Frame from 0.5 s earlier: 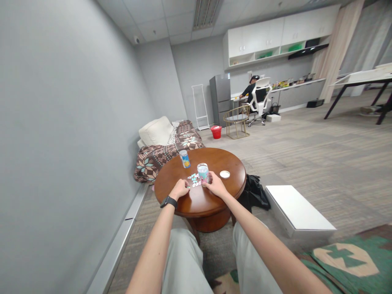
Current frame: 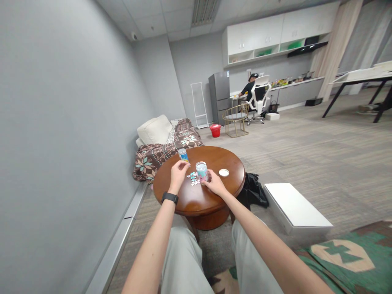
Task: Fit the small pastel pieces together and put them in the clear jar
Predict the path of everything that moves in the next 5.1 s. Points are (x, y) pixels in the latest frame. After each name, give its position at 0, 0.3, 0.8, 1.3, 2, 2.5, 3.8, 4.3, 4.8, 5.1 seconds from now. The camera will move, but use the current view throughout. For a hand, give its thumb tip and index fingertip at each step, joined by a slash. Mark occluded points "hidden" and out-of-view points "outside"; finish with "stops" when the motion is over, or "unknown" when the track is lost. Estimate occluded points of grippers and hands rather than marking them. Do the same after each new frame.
left hand: (189, 165)/(189, 166) (199, 162)/(201, 163) (195, 186)/(192, 184) (187, 176)/(187, 176) (192, 178)/(190, 174) (191, 183)/(193, 181) (199, 161)/(199, 161) (191, 171)/(186, 173) (197, 183)/(194, 182) (190, 165)/(189, 166)

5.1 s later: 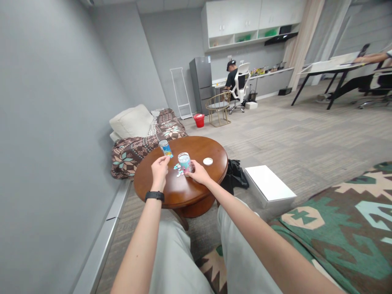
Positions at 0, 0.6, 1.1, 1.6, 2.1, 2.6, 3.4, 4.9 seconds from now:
clear jar with pink and blue label: (184, 163) (188, 160) (191, 161) stops
left hand: (171, 158)/(171, 159) (180, 175)/(179, 174) (178, 176)/(179, 170) (178, 177)/(179, 176) (178, 178)/(180, 177) (178, 178)/(180, 177) (176, 180)/(176, 176) (177, 178)/(174, 175)
right hand: (186, 174)/(187, 163) (189, 171)/(190, 161) (196, 166)/(197, 156) (181, 176)/(176, 168) (182, 174)/(179, 173) (181, 174)/(178, 172) (181, 175)/(178, 173) (181, 173)/(180, 175)

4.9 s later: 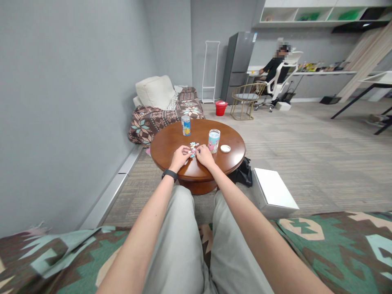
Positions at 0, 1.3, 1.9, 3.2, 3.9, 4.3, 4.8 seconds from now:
clear jar with pink and blue label: (214, 140) (214, 140) (214, 140) (197, 147) (207, 143) (207, 144) (199, 146)
left hand: (192, 154)/(190, 151) (188, 156)/(189, 154) (190, 156)/(189, 156) (186, 147)/(185, 154) (191, 156)/(192, 156) (192, 158)/(194, 155) (188, 148)/(188, 154)
right hand: (196, 150)/(195, 152) (193, 150)/(191, 152) (216, 129)/(213, 131) (202, 152)/(199, 140) (205, 147)/(210, 137) (204, 148)/(210, 138) (204, 151)/(203, 139)

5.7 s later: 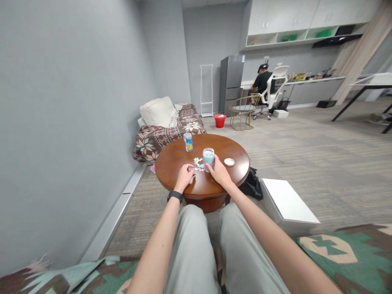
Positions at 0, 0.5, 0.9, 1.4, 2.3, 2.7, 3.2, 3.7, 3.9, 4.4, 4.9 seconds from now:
clear jar with pink and blue label: (208, 159) (209, 159) (208, 160) (213, 157) stops
left hand: (193, 169)/(193, 169) (196, 173)/(196, 173) (195, 172)/(196, 172) (200, 174)/(200, 172) (195, 174)/(196, 174) (195, 173)/(196, 173) (196, 173)/(196, 172) (193, 174)/(196, 171) (195, 173)/(196, 171) stops
right hand: (207, 165)/(209, 153) (207, 165)/(210, 155) (207, 165)/(211, 155) (213, 161)/(219, 150) (198, 168)/(194, 168) (201, 171)/(197, 172) (198, 174)/(196, 174) stops

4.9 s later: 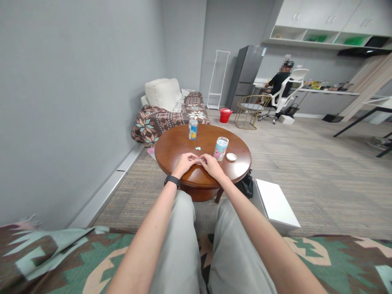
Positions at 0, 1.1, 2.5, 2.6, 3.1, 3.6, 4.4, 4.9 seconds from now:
right hand: (199, 161)/(199, 161) (224, 139)/(221, 139) (204, 167)/(205, 166) stops

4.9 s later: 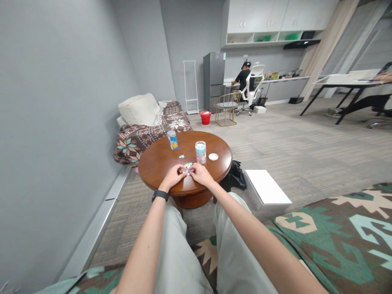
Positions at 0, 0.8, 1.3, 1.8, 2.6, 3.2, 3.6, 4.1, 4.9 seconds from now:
right hand: (190, 173)/(188, 172) (189, 174)/(188, 172) (188, 174)/(187, 173) (187, 176)/(186, 171) (187, 174)/(189, 174) (188, 174)/(190, 174) (191, 164)/(192, 165) (199, 144)/(200, 145) (189, 170)/(184, 167)

